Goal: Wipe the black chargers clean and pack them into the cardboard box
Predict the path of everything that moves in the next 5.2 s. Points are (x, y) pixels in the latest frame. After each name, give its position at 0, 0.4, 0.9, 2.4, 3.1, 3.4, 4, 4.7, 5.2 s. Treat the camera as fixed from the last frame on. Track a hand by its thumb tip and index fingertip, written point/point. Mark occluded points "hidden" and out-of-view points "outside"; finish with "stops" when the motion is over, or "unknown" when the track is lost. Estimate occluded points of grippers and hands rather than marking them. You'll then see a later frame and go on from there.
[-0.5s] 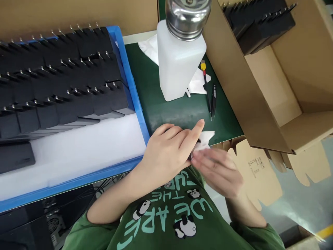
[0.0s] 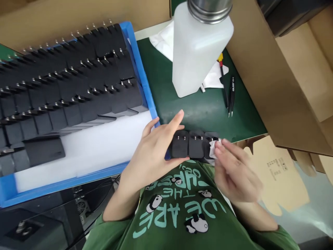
white wiping cloth: (214, 148) (186, 150) (320, 68) (206, 178) (205, 189) (227, 125) (189, 128) (198, 129) (193, 129)
left hand: (188, 157)/(182, 110) (173, 144)/(183, 113) (183, 154)/(180, 112) (178, 148)/(180, 115) (188, 158)/(178, 114) (203, 176)/(219, 168) (204, 164)/(214, 156) (205, 164)/(215, 157) (208, 163)/(214, 158)
right hand: (200, 173)/(195, 159) (183, 166)/(170, 158) unknown

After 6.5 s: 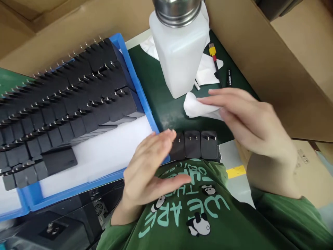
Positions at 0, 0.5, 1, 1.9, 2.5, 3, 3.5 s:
white wiping cloth: (199, 107) (204, 118) stops
bunch of three black chargers: (194, 145) (192, 146) (192, 144) (189, 141) (200, 175) (196, 206) (208, 178)
left hand: (191, 177)/(174, 140) (185, 160)/(174, 118) (178, 164)/(162, 123) (143, 164)/(111, 143) (213, 219)/(168, 161) unknown
right hand: (231, 113)/(207, 101) (215, 160)/(223, 127) (195, 162)/(217, 121) (172, 149)/(187, 131) (237, 148)/(187, 139) unknown

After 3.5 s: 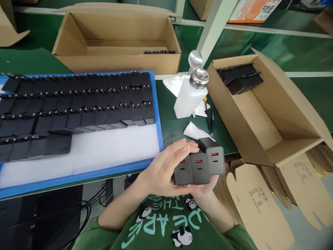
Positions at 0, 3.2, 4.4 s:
bunch of four black chargers: (30, 147) (32, 148) (198, 157)
left hand: (200, 186)/(190, 145) (45, 160)/(21, 138) (187, 167)/(187, 146)
right hand: (215, 158)/(186, 144) (71, 185)/(49, 156) (197, 168)/(200, 148)

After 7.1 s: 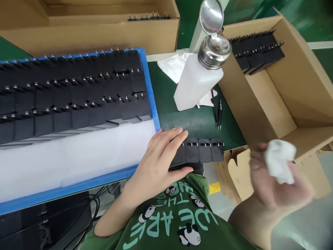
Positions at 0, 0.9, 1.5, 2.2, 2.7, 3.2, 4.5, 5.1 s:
white wiping cloth: (280, 160) (236, 162) (192, 201) (212, 171) (195, 176) (191, 161) (256, 187) (234, 141)
left hand: (186, 165)/(186, 134) (187, 160)/(184, 133) (181, 159)/(185, 131) (185, 161)/(186, 132) (182, 159)/(185, 132) (186, 161)/(188, 132) (170, 171)/(170, 146) (214, 170)/(222, 163)
right hand: (272, 158)/(260, 129) (231, 165)/(236, 159) (202, 198)/(187, 192) (214, 175)/(209, 170) (203, 176)/(191, 173) (201, 166)/(188, 158) (247, 181)/(237, 183) (223, 140)/(212, 139)

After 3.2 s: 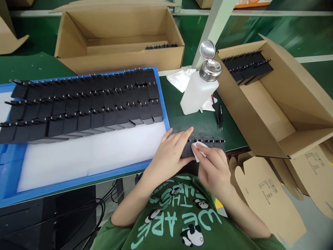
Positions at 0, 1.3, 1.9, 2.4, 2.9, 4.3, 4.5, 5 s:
white wiping cloth: (199, 150) (233, 165) (221, 137) (197, 136) (176, 134) (229, 137) (196, 130) (200, 137)
left hand: (193, 156)/(195, 129) (180, 161)/(182, 137) (219, 161)/(226, 157) (217, 161)/(226, 157) (221, 162)/(223, 158) (209, 157)/(225, 157) (212, 159)/(225, 158) (216, 160)/(224, 157)
right hand: (207, 160)/(196, 149) (247, 167)/(237, 165) (225, 136)/(216, 137) (200, 138)/(203, 134) (181, 131)/(174, 137) (230, 135)/(235, 134) (203, 129)/(206, 131) (205, 137)/(214, 133)

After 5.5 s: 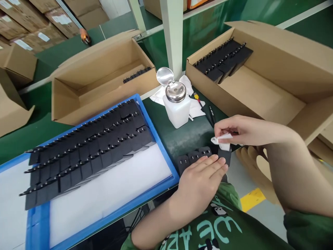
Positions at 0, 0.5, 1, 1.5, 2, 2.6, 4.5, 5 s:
white wiping cloth: (223, 141) (227, 148) (188, 153) (183, 136) stops
bunch of four black chargers: (203, 159) (200, 159) (202, 159) (200, 160) (201, 161) (200, 173) outside outside
left hand: (218, 173)/(226, 166) (217, 174)/(226, 165) (219, 174)/(226, 166) (215, 190)/(213, 176) (199, 175)/(193, 149) (203, 182)/(191, 160) unknown
right hand: (219, 141)/(227, 141) (217, 145)/(222, 144) (185, 157)/(189, 152) (209, 130)/(195, 123) (202, 171)/(201, 147) (204, 178)/(201, 154) (226, 230)/(171, 226) outside

